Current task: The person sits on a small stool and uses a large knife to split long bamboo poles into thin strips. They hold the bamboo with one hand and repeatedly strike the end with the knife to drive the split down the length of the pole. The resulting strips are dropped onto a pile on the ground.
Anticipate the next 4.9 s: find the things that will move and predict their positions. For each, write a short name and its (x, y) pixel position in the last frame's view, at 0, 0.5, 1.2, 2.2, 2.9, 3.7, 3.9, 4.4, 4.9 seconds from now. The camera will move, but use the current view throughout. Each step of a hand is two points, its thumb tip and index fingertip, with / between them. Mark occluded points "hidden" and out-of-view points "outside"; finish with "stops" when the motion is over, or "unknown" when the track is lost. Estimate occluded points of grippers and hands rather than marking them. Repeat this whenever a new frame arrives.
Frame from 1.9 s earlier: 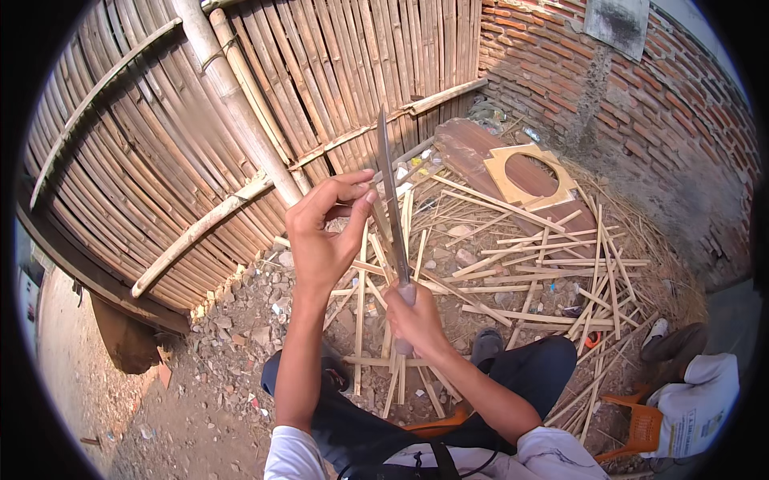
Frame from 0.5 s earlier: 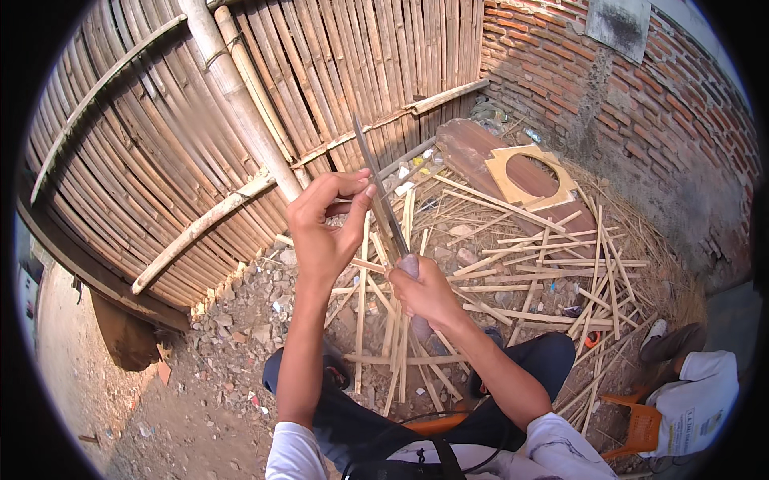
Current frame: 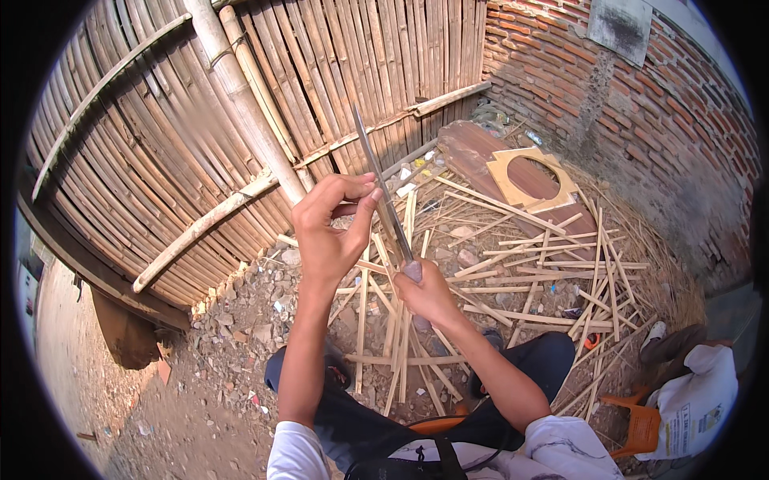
large knife: (390, 218) (397, 214) (385, 226) (458, 206) (516, 205) (588, 213) (605, 225) (605, 239) (564, 258)
wide split bamboo slat: (389, 238) (395, 243) (389, 244) (396, 253) (455, 269) (512, 245) (530, 244) (519, 247) (410, 262)
left hand: (373, 191)/(371, 188) (383, 197)/(375, 188) (370, 198)/(365, 190) (375, 199)/(364, 173) (456, 255)/(483, 211) (425, 335)/(403, 309) (428, 336)/(412, 332) (403, 270)/(423, 270) (340, 240)/(368, 236)
right hand: (397, 276)/(401, 281) (396, 270)/(407, 282) (391, 276)/(395, 282) (442, 252)/(453, 263) (463, 269)/(484, 263) (527, 233)/(550, 237) (565, 228)/(577, 231) (594, 228)/(591, 229) (548, 236)/(546, 241)

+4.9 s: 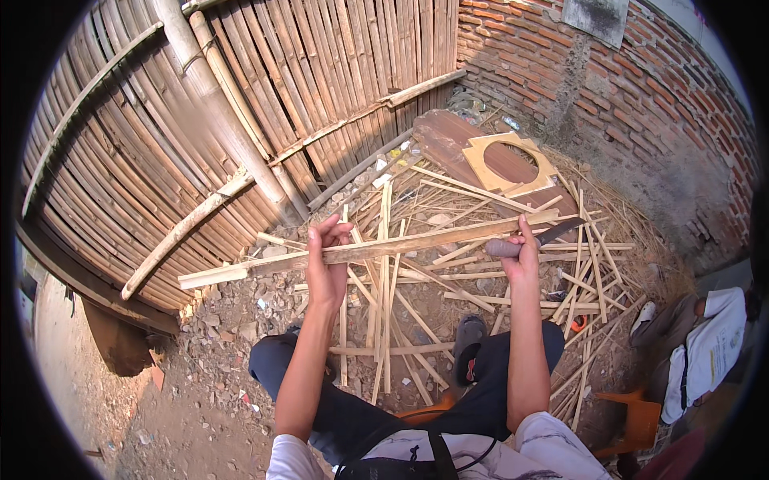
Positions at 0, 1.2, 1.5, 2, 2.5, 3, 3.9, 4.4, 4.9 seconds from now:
large knife: (541, 239) (447, 304) (455, 305) (452, 308) (446, 308) (438, 311) (446, 308) (445, 311) (440, 309)
wide split bamboo slat: (379, 248) (318, 274) (343, 276) (361, 271) (349, 278) (248, 291) (289, 295) (352, 286) (361, 277)
left hand: (307, 229)/(334, 224) (333, 256)/(347, 274) (360, 262)/(371, 283) (378, 258)/(386, 278) (370, 260)/(378, 282) (239, 265)/(258, 276) (295, 274)/(312, 287) (370, 271)/(378, 290) (376, 263)/(383, 283)
right hand: (522, 218)/(521, 223) (430, 321)/(430, 331) (436, 321)/(435, 332) (435, 329)/(438, 338) (433, 331)/(438, 341) (426, 330)/(432, 337) (432, 329)/(436, 336) (432, 330)/(438, 339) (427, 330)/(432, 341)

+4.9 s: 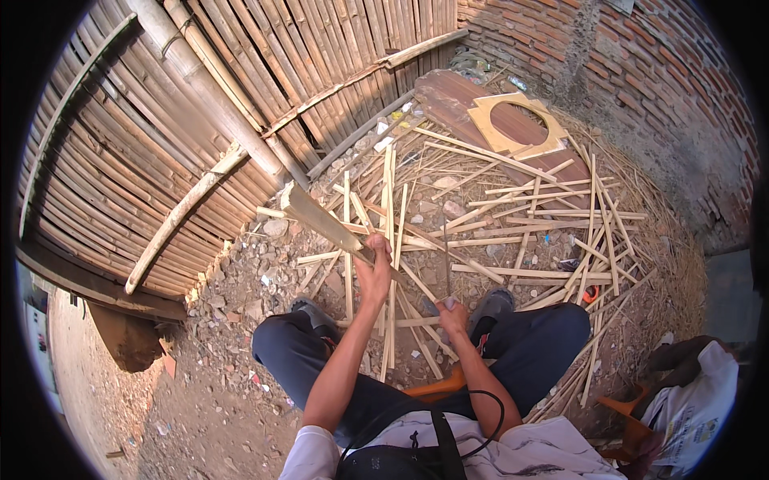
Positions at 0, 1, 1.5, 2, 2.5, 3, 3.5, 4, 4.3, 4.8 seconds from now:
large knife: (448, 278) (407, 295) (402, 284) (411, 304) (413, 304) (411, 306) (423, 299) (413, 309) (415, 265) (428, 271)
wide split bamboo slat: (362, 251) (351, 243) (351, 238) (358, 238) (362, 242) (359, 248) (347, 250) (350, 253) stops
left hand: (377, 235)/(386, 255) (329, 218)/(340, 221) (325, 190)/(341, 216) (341, 189)/(351, 213) (347, 216)/(355, 232) (352, 205)/(360, 236) (333, 209)/(345, 240) (331, 212)/(344, 242) (330, 217)/(343, 246) (338, 214)/(343, 243)
right hand: (435, 301)/(440, 311) (407, 321)/(413, 329) (399, 317)/(404, 325) (404, 320)/(407, 327) (412, 323)/(415, 329) (416, 321)/(419, 326) (417, 321)/(420, 327) (410, 326)/(415, 330) (406, 308)/(409, 313) (416, 307)/(417, 317)

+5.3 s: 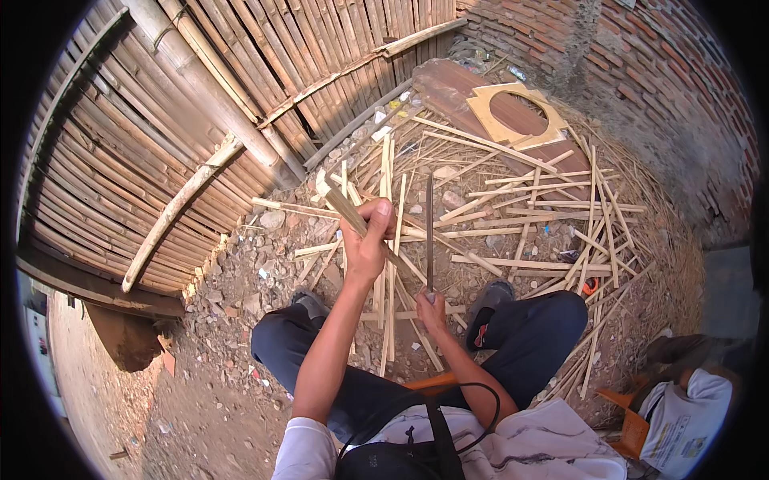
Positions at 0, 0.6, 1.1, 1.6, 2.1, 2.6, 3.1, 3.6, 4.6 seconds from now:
large knife: (429, 254) (428, 259) (439, 259) (432, 278) (423, 293) (423, 289) (426, 282) (427, 292) (426, 293)
left hand: (383, 202)/(385, 232) (367, 205)/(370, 235) (354, 202)/(359, 233) (361, 183)/(370, 219) (351, 180)/(366, 213) (349, 203)/(357, 202) (370, 208)/(380, 218) (359, 209)/(365, 223) (383, 219)/(361, 241)
right hand: (417, 294)/(419, 300) (415, 298)/(417, 307) (422, 303)/(421, 309) (420, 316)/(425, 321) (419, 322)/(421, 327) (413, 319)/(418, 325) (416, 315)/(419, 320) (421, 319)/(428, 324) (423, 322)/(426, 326)

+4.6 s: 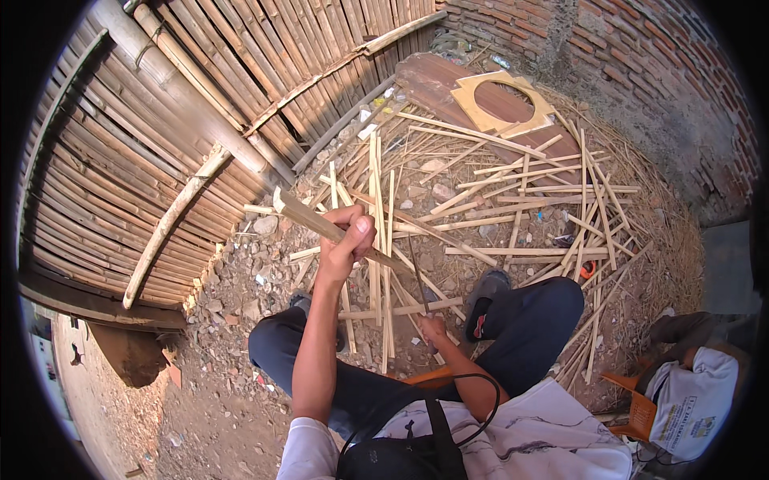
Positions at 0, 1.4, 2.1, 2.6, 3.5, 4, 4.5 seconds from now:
large knife: (421, 288) (425, 298) (448, 257) (431, 260) (429, 275) (436, 271) (437, 263)
wide split bamboo slat: (364, 251) (366, 250) (354, 240) (358, 242) (353, 237) (353, 236) (342, 244)
left hand: (363, 219)/(345, 242) (385, 221)/(366, 253) (352, 192)/(356, 231) (361, 196)/(358, 230) (343, 194)/(356, 222) (338, 191)/(354, 220) (332, 197)/(340, 237)
right hand: (420, 317)/(424, 321) (422, 323)/(425, 329) (425, 297)/(429, 303) (416, 303)/(418, 308) (417, 312)/(421, 318) (419, 307)/(423, 313) (422, 301)/(425, 306)

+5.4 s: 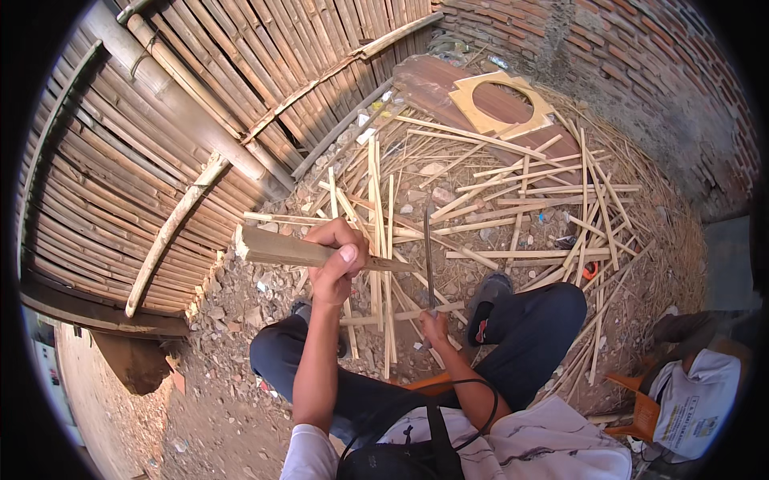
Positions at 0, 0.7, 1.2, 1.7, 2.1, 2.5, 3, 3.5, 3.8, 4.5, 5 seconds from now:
large knife: (429, 274) (446, 278) (441, 277) (437, 270) (433, 290) (429, 290) (434, 291) (440, 301) (445, 260) (431, 306) (429, 301)
wide split bamboo slat: (356, 260) (367, 248) (364, 252) (378, 233) (371, 230) (381, 233) (377, 232) (383, 231) (384, 231) (384, 224) (382, 223)
left hand: (350, 245)/(345, 260) (368, 228)/(367, 240) (362, 236)/(357, 247) (379, 206)/(376, 217) (371, 208)/(365, 218) (387, 215)/(380, 223) (384, 211)/(379, 220) (393, 211)/(391, 220) (397, 210)/(393, 222) (391, 168)/(395, 185) (393, 171)/(396, 188)

